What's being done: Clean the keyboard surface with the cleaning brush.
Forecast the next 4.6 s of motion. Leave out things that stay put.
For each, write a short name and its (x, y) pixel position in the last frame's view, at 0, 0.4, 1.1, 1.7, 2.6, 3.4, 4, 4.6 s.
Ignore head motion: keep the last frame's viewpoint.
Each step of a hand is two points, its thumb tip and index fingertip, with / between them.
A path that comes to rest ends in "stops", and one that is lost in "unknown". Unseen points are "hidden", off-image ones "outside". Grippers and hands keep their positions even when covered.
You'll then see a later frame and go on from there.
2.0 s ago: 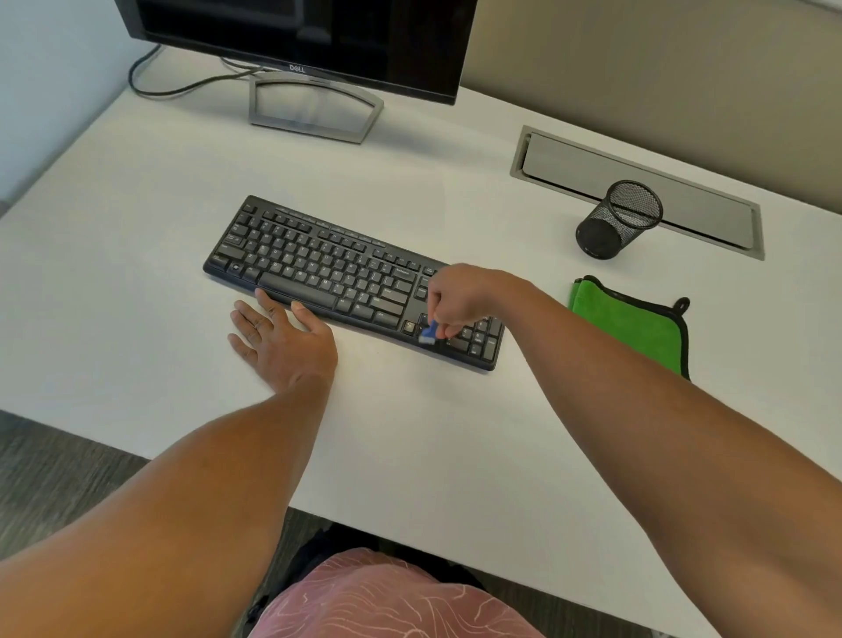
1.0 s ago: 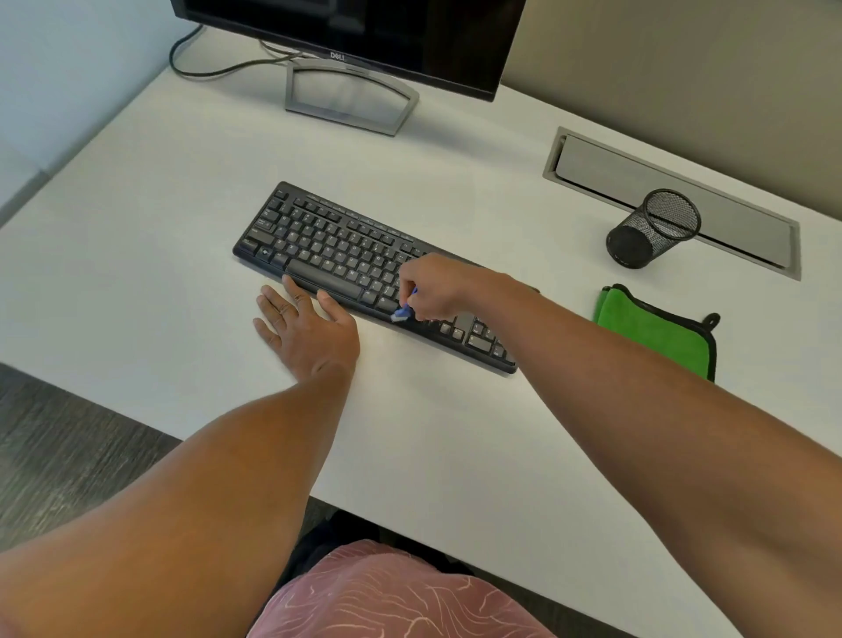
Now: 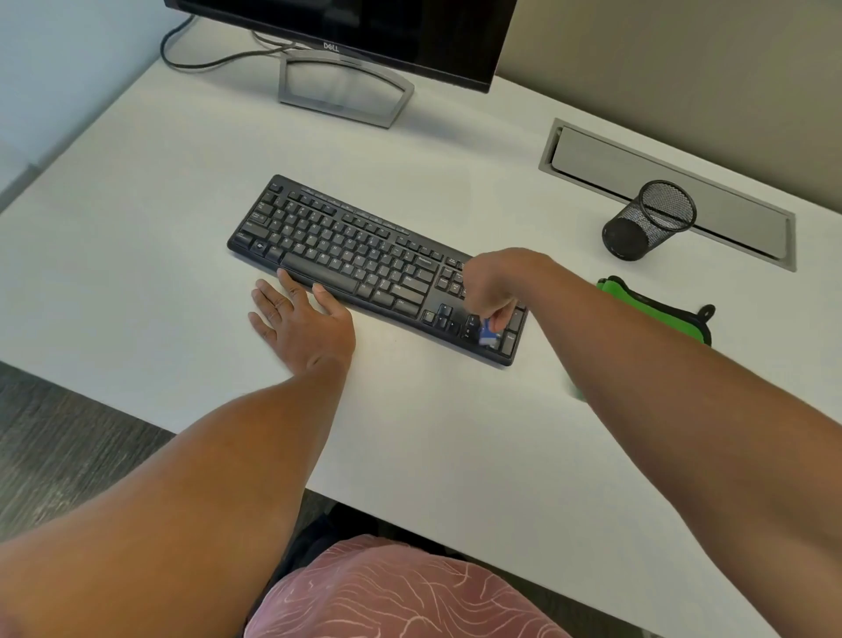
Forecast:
small blue cleaning brush: (489, 330) (481, 299) (498, 277) (480, 289) (477, 305) (494, 278) (502, 276) (514, 290)
right hand: (481, 298)/(484, 313) (488, 290)/(488, 296) (511, 265)/(516, 269) (494, 281)/(502, 292) (488, 291)/(498, 304) (505, 272)/(503, 280) (521, 265)/(518, 277) (528, 279)/(542, 285)

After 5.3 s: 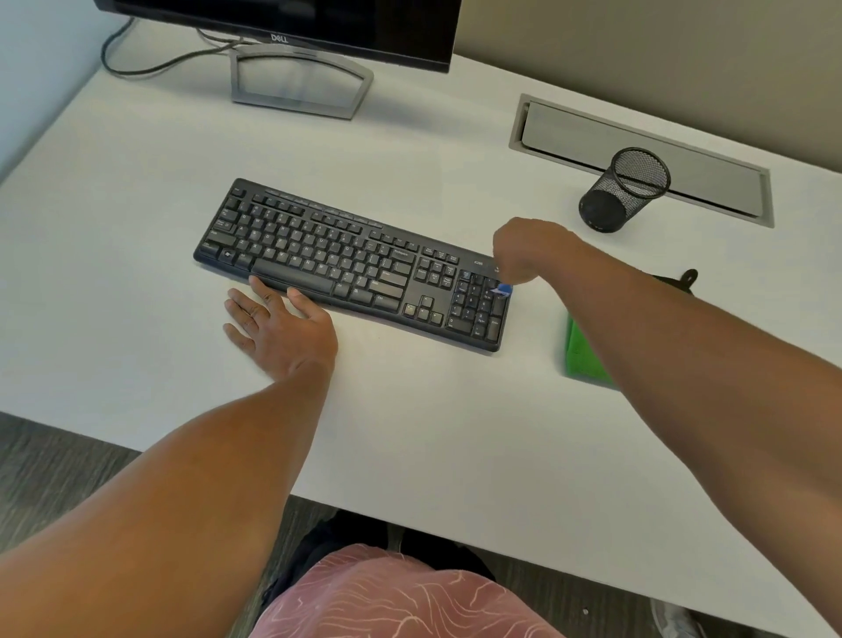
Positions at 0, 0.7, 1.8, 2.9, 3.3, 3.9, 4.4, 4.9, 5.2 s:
small blue cleaning brush: (505, 287) (477, 274) (509, 304) (464, 303) (475, 313) (513, 300) (502, 287) (503, 291) (493, 335)
right hand: (517, 264)/(520, 269) (491, 265)/(504, 275) (515, 285)/(519, 287) (490, 286)/(486, 295) (488, 294)/(500, 309) (525, 293)/(537, 295) (507, 277)/(515, 278) (510, 271)/(517, 295) (514, 317)/(509, 333)

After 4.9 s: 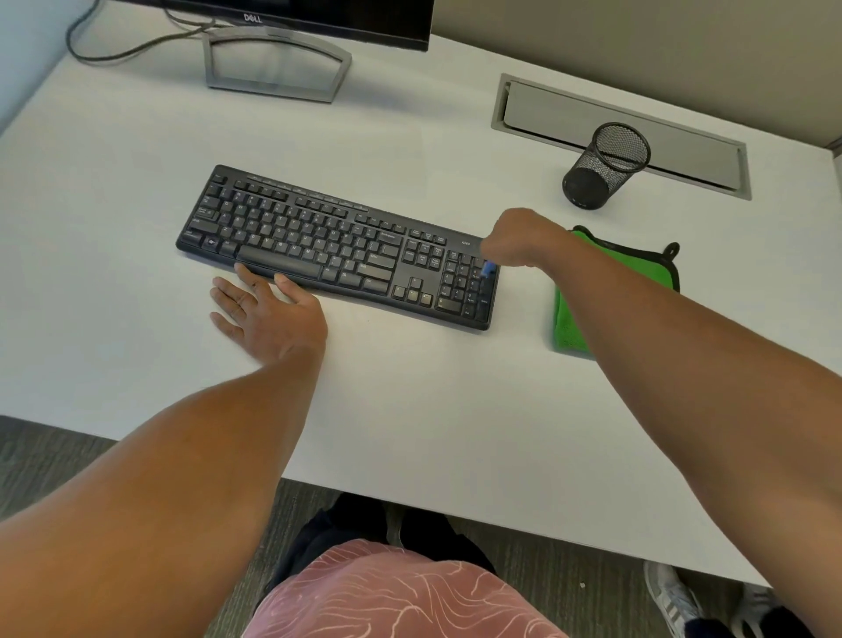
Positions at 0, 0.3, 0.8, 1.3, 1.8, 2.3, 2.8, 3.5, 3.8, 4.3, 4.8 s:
small blue cleaning brush: (491, 267) (482, 311) (473, 292) (468, 304) (461, 275) (462, 294) (503, 296) (499, 266) (487, 304) (506, 290) (467, 312)
right hand: (496, 248)/(504, 271) (502, 293)/(498, 308) (495, 274)/(489, 291) (483, 286)/(482, 302) (474, 258)/(477, 272) (479, 273)/(484, 286) (520, 276)/(524, 287) (510, 257)/(524, 268) (508, 288)/(505, 295) (516, 285)/(517, 290) (492, 300)/(494, 315)

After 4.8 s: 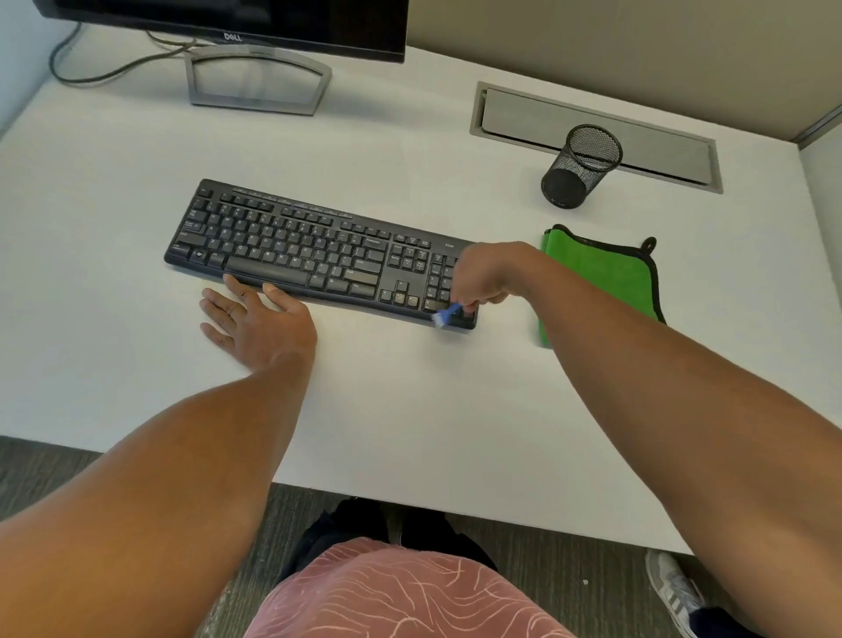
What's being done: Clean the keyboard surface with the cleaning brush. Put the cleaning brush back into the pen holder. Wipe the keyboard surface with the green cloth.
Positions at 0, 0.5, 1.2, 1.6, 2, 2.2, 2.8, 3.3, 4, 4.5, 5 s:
small blue cleaning brush: (451, 312) (416, 286) (384, 288) (367, 289) (364, 291) (362, 295) (400, 264) (441, 245) (516, 217) (522, 225) (517, 233)
left hand: (264, 292)/(221, 283) (266, 292)/(222, 283) (265, 292)/(222, 282) (265, 291)/(222, 282) (263, 292)/(222, 282) (264, 292)/(222, 282) (263, 292)/(217, 286) (351, 242)/(361, 263) (509, 223)/(518, 223) (516, 240)/(533, 238) (509, 252)/(512, 250)
right hand: (475, 298)/(478, 313) (432, 276)/(438, 283) (397, 284)/(405, 299) (389, 288)/(386, 290) (383, 282)/(389, 293) (374, 280)/(383, 291) (424, 269)/(417, 275) (446, 248)/(439, 248) (521, 219)/(516, 213) (531, 228)/(531, 218) (548, 229)/(553, 232)

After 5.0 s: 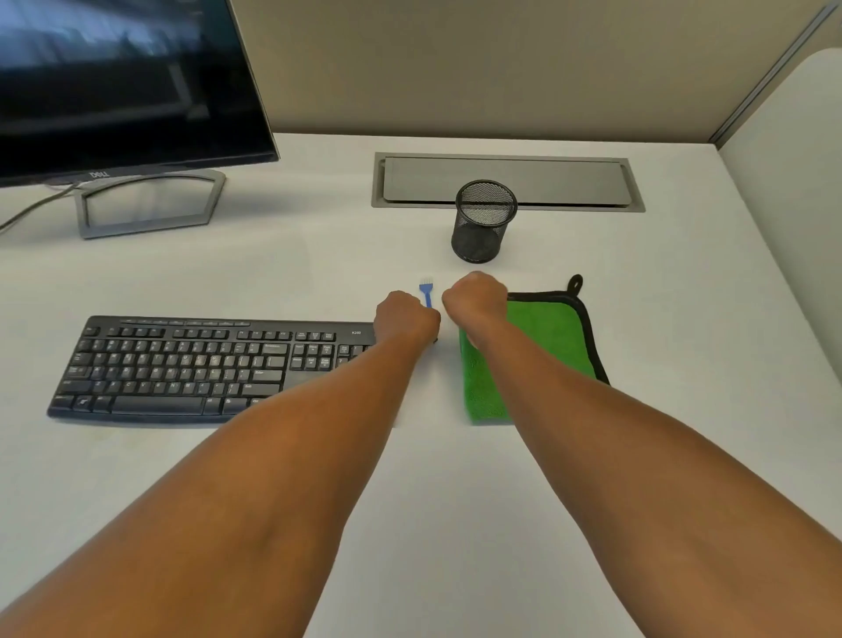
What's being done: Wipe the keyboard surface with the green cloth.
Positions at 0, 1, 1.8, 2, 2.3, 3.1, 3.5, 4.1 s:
green cloth with black trim: (539, 349) (520, 348) (275, 344) (209, 346) (174, 337) (171, 364) (177, 348) (174, 351)
left hand: (422, 326)/(425, 323) (482, 287)/(494, 305) (214, 227)/(279, 264) (140, 235)/(195, 269) (97, 267)/(137, 299) (62, 345)/(96, 351) (54, 343)/(100, 361) (61, 349)/(86, 365)
right hand: (455, 296)/(459, 298) (513, 299)/(536, 319) (174, 282)/(252, 255) (84, 286)/(168, 266) (105, 269)/(166, 272) (104, 358)/(145, 319) (127, 347)/(165, 317) (124, 334)/(138, 297)

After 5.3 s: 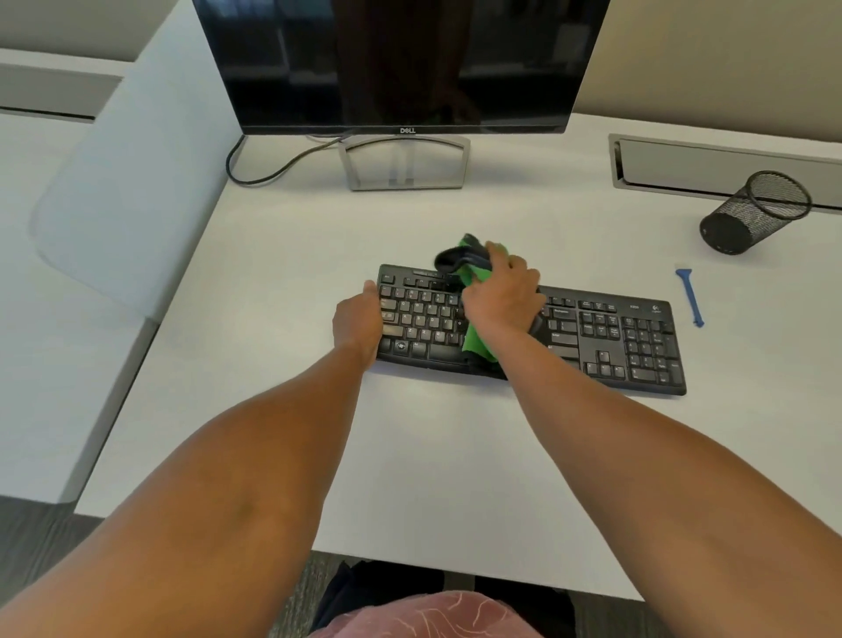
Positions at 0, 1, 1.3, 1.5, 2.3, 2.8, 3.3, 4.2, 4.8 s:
green cloth with black trim: (483, 299) (510, 334) (559, 325) (502, 306) (617, 331) (572, 326) (522, 322) (564, 316) (598, 355)
left hand: (368, 282)/(388, 309) (370, 281)/(380, 318) (370, 284)/(383, 319) (372, 280)/(386, 313) (366, 282)/(375, 319) (367, 285)/(374, 323) (368, 282)/(378, 321) stops
right hand: (475, 283)/(490, 243) (511, 333)/(493, 321) (544, 308)/(574, 283) (470, 285)/(493, 270) (613, 302)/(638, 292) (560, 287)/(586, 280) (507, 292)/(520, 270) (557, 306)/(566, 264) (596, 331)/(611, 301)

